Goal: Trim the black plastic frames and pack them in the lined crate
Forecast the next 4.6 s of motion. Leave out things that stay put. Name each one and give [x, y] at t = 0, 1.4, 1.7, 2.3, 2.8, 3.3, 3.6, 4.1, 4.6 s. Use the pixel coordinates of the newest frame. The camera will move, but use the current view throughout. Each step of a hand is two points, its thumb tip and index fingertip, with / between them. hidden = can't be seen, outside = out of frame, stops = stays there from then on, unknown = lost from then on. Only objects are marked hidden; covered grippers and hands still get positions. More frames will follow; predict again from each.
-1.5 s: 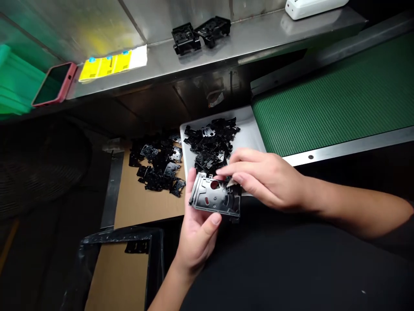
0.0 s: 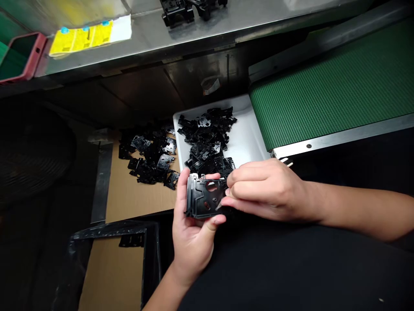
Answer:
black plastic frame: [206, 196] [219, 216] [224, 198] [234, 189] [231, 188] [231, 178] [223, 174] [215, 180] [208, 182]
small metal trimming knife: [224, 200] [284, 194] [281, 196] [284, 185] [293, 188] [291, 179] [285, 169] [263, 163] [259, 164]
left hand: [220, 210]/[181, 171] [239, 247]/[192, 182] [227, 213]/[209, 174] [223, 194]/[224, 178] [243, 215]/[202, 163] [245, 215]/[197, 163] [240, 207]/[197, 160] [207, 195]/[192, 166] [210, 209]/[181, 168]
right hand: [227, 204]/[239, 206] [257, 227]/[237, 187] [248, 218]/[244, 199] [251, 198]/[253, 190] [261, 212]/[252, 191] [260, 199]/[253, 180] [253, 193]/[245, 173] [237, 191]/[231, 177] [229, 198]/[224, 180]

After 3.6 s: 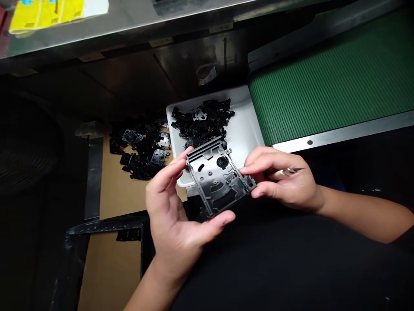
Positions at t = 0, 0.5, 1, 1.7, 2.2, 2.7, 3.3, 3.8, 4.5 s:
black plastic frame: [217, 178] [207, 179] [194, 188] [56, 248] outside outside outside [54, 281] [107, 244]
small metal trimming knife: [286, 173] [261, 165] [258, 167] [189, 202] [114, 239] [76, 253] [26, 273] [88, 278] [133, 236]
left hand: [235, 215]/[186, 162] [196, 203]/[183, 166] [201, 217]/[171, 168] [154, 260]/[62, 207] [85, 290]/outside outside outside [90, 265]/[100, 255] [115, 235]/[112, 236]
right hand: [249, 198]/[241, 176] [231, 198]/[226, 180] [223, 205]/[217, 184] [162, 239]/[154, 215] [83, 282]/[80, 254] [47, 300]/[39, 276] outside [81, 288]/[78, 281] [129, 236]/[128, 232]

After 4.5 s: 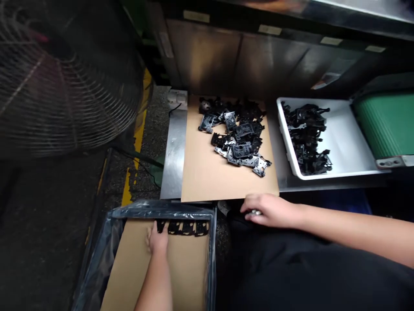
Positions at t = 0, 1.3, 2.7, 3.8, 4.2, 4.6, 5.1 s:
black plastic frame: [162, 227] [185, 220] stops
black plastic frame: hidden [412, 165] outside outside outside outside outside
small metal trimming knife: [254, 213] outside outside outside outside outside outside
left hand: [163, 219]/[155, 220] outside/[372, 135] outside outside outside outside outside
right hand: [249, 213]/[242, 210] outside outside outside outside outside outside

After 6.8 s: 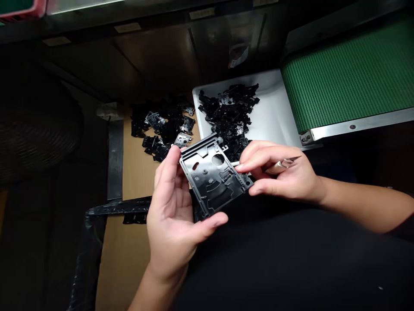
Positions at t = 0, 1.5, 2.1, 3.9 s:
black plastic frame: [213, 175] [214, 176] [228, 179] [60, 237]
small metal trimming knife: [283, 164] [264, 156] [299, 163] [158, 207]
left hand: [228, 207]/[176, 148] [245, 212]/[179, 155] [258, 233]/[192, 154] unknown
right hand: [248, 197]/[240, 176] [231, 187]/[207, 126] [270, 198]/[258, 176] [113, 257]/[117, 229]

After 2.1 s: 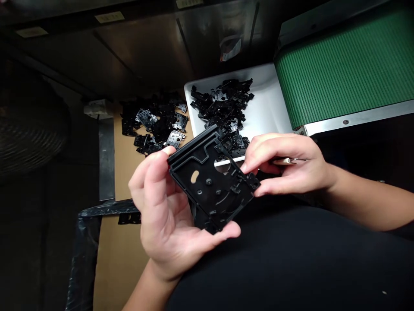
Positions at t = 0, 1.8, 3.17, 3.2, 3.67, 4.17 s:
black plastic frame: [211, 180] [6, 254] outside outside outside outside
small metal trimming knife: [286, 162] [132, 212] outside outside outside outside
right hand: [256, 199]/[244, 176] [83, 268]/[89, 238] outside outside outside outside

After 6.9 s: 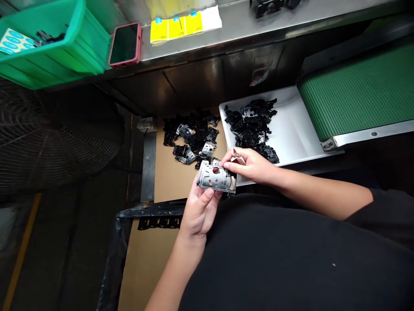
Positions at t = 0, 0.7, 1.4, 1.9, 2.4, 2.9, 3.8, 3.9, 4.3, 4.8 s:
black plastic frame: [217, 178] [196, 175] [174, 178] [172, 183] [152, 193] [157, 199] [158, 180] [161, 177] [170, 172] [173, 179]
small metal trimming knife: [235, 156] [215, 165] [196, 179] [192, 186] [215, 169] [214, 183] [214, 173] [214, 169] [219, 165] [218, 169]
left hand: [213, 185]/[209, 167] [198, 185]/[182, 159] [196, 188]/[153, 163] [193, 194]/[153, 165] [163, 204]/[150, 169] [192, 225]/[149, 172] [179, 203]/[160, 163] [174, 194]/[170, 162] [178, 183]/[185, 163] [178, 190]/[186, 171]
right hand: [222, 166]/[222, 169] [219, 166]/[210, 162] [196, 180]/[205, 179] [195, 188]/[206, 187] [199, 193]/[189, 172] [197, 217]/[199, 196] [188, 198]/[186, 181] [187, 192]/[190, 176] [192, 184]/[200, 174] [193, 187]/[201, 179]

